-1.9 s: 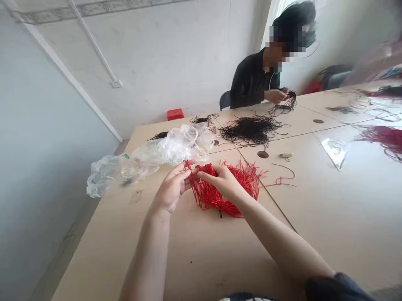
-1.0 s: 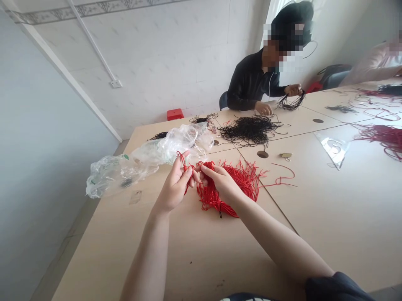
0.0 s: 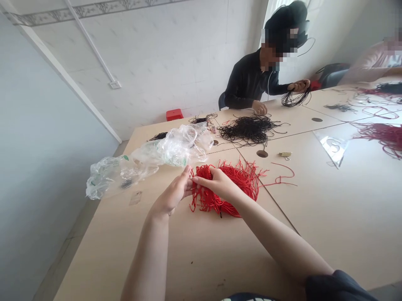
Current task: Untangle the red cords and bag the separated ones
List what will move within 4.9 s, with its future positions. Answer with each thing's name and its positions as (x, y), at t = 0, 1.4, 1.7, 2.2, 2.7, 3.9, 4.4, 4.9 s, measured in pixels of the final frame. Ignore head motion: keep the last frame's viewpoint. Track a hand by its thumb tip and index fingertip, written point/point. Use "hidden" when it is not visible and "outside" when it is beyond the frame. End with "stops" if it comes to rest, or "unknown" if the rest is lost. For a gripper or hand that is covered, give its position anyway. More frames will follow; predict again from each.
small bunch of red cords: (201, 181) (188, 175) (189, 176) (189, 174) (198, 193) (177, 181) (188, 177) (196, 178)
left hand: (190, 166)/(202, 169) (179, 184)/(184, 177) (184, 180)/(188, 179) (183, 180)/(185, 176) (185, 178)/(187, 174) unknown
right hand: (194, 178)/(208, 180) (202, 173)/(196, 176) (198, 175)/(191, 176) (203, 171)/(197, 172) (195, 167)/(193, 173) (181, 146)/(162, 148) (190, 140)/(179, 144) (206, 144)/(194, 148)

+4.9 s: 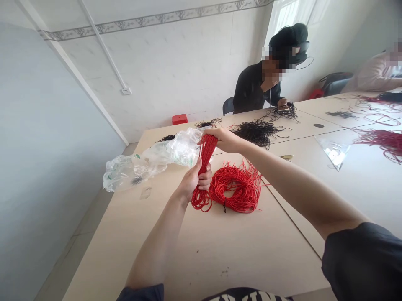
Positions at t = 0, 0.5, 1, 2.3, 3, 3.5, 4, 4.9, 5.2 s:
small bunch of red cords: (204, 170) (209, 167) (199, 165) (264, 148) (236, 148) (221, 162) (210, 172) (218, 172) (195, 201)
clear plastic bag with green print: (131, 171) (131, 171) (131, 171) (124, 176) (98, 184) (123, 200) (143, 202) (185, 206) (176, 200)
left hand: (201, 157)/(209, 170) (209, 166)/(211, 176) (198, 159)/(201, 169) (140, 183)/(144, 168) (103, 186)/(112, 179) (133, 223)/(132, 226) unknown
right hand: (213, 141)/(203, 144) (220, 149)/(212, 153) (210, 153)/(201, 167) (262, 136)/(258, 145) (233, 145)/(229, 155) (219, 159)/(217, 173) (208, 175)/(203, 190) (215, 174)/(206, 182) (199, 209)/(191, 216)

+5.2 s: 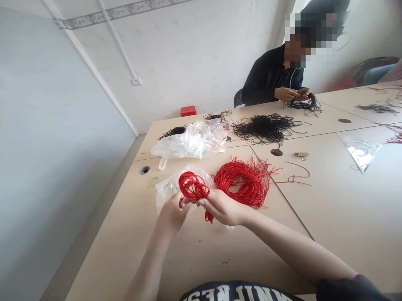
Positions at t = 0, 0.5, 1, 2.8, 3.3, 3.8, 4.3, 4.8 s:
small bunch of red cords: (198, 192) (209, 178) (181, 220) hidden (197, 188) (190, 188) (191, 202) (189, 201)
clear plastic bag with green print: (179, 191) (176, 188) hidden hidden (214, 188) (194, 173) (196, 186) (189, 191)
left hand: (188, 202)/(188, 205) (178, 193)/(180, 198) unknown
right hand: (201, 201)/(193, 206) (207, 189)/(195, 196) (189, 233)/(190, 238) unknown

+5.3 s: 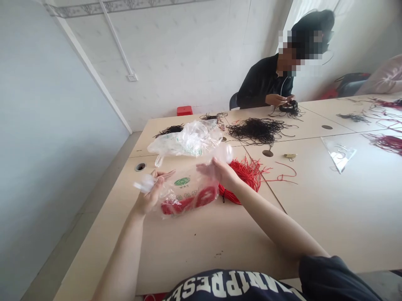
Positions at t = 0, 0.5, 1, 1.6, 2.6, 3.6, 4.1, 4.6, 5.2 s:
small bunch of red cords: (187, 201) (192, 207) (192, 201) (195, 201) (195, 210) (191, 193) (192, 205) (198, 206) (192, 189)
clear plastic bag with green print: (187, 191) (192, 194) (190, 191) (194, 191) (193, 196) (190, 187) (190, 195) (194, 198) (189, 184)
left hand: (166, 179)/(172, 172) (183, 164)/(181, 172) (182, 212)/(182, 198) (184, 186)/(186, 176) (186, 169)/(190, 182) (175, 166)/(186, 160) (179, 172)/(188, 165) (186, 183)/(192, 170) (173, 190)/(180, 184)
right hand: (212, 160)/(201, 166) (203, 158)/(206, 170) (211, 211)/(200, 189) (201, 179)/(200, 179) (194, 188)/(191, 184) (205, 189)/(204, 178) (196, 179)/(192, 179) (189, 182)/(188, 187) (192, 161)/(189, 168)

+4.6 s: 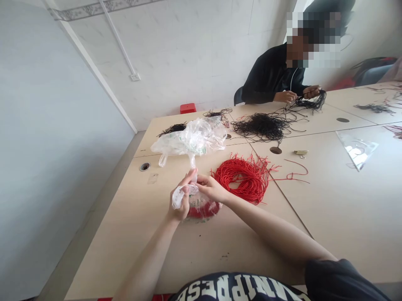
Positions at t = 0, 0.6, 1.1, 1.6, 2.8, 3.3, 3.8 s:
small bunch of red cords: (202, 208) (195, 190) (198, 206) (203, 207) (207, 211) (206, 212) hidden
clear plastic bag with green print: (198, 200) (193, 185) (204, 200) (205, 197) (206, 202) (206, 201) hidden
left hand: (189, 186)/(195, 171) (176, 193)/(183, 186) (175, 190)/(179, 183) (200, 186)/(198, 175) (196, 188)/(199, 175) (198, 188)/(200, 179) unknown
right hand: (192, 184)/(191, 188) (195, 162)/(192, 169) (216, 168)/(209, 164) (209, 185)/(207, 171) unknown

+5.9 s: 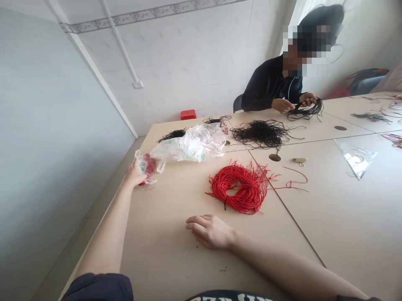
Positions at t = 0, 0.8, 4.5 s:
left hand: (151, 172)/(139, 159) (221, 199)/(230, 187) (229, 203)/(231, 193)
right hand: (195, 234)/(186, 230) (233, 204)/(226, 200) unknown

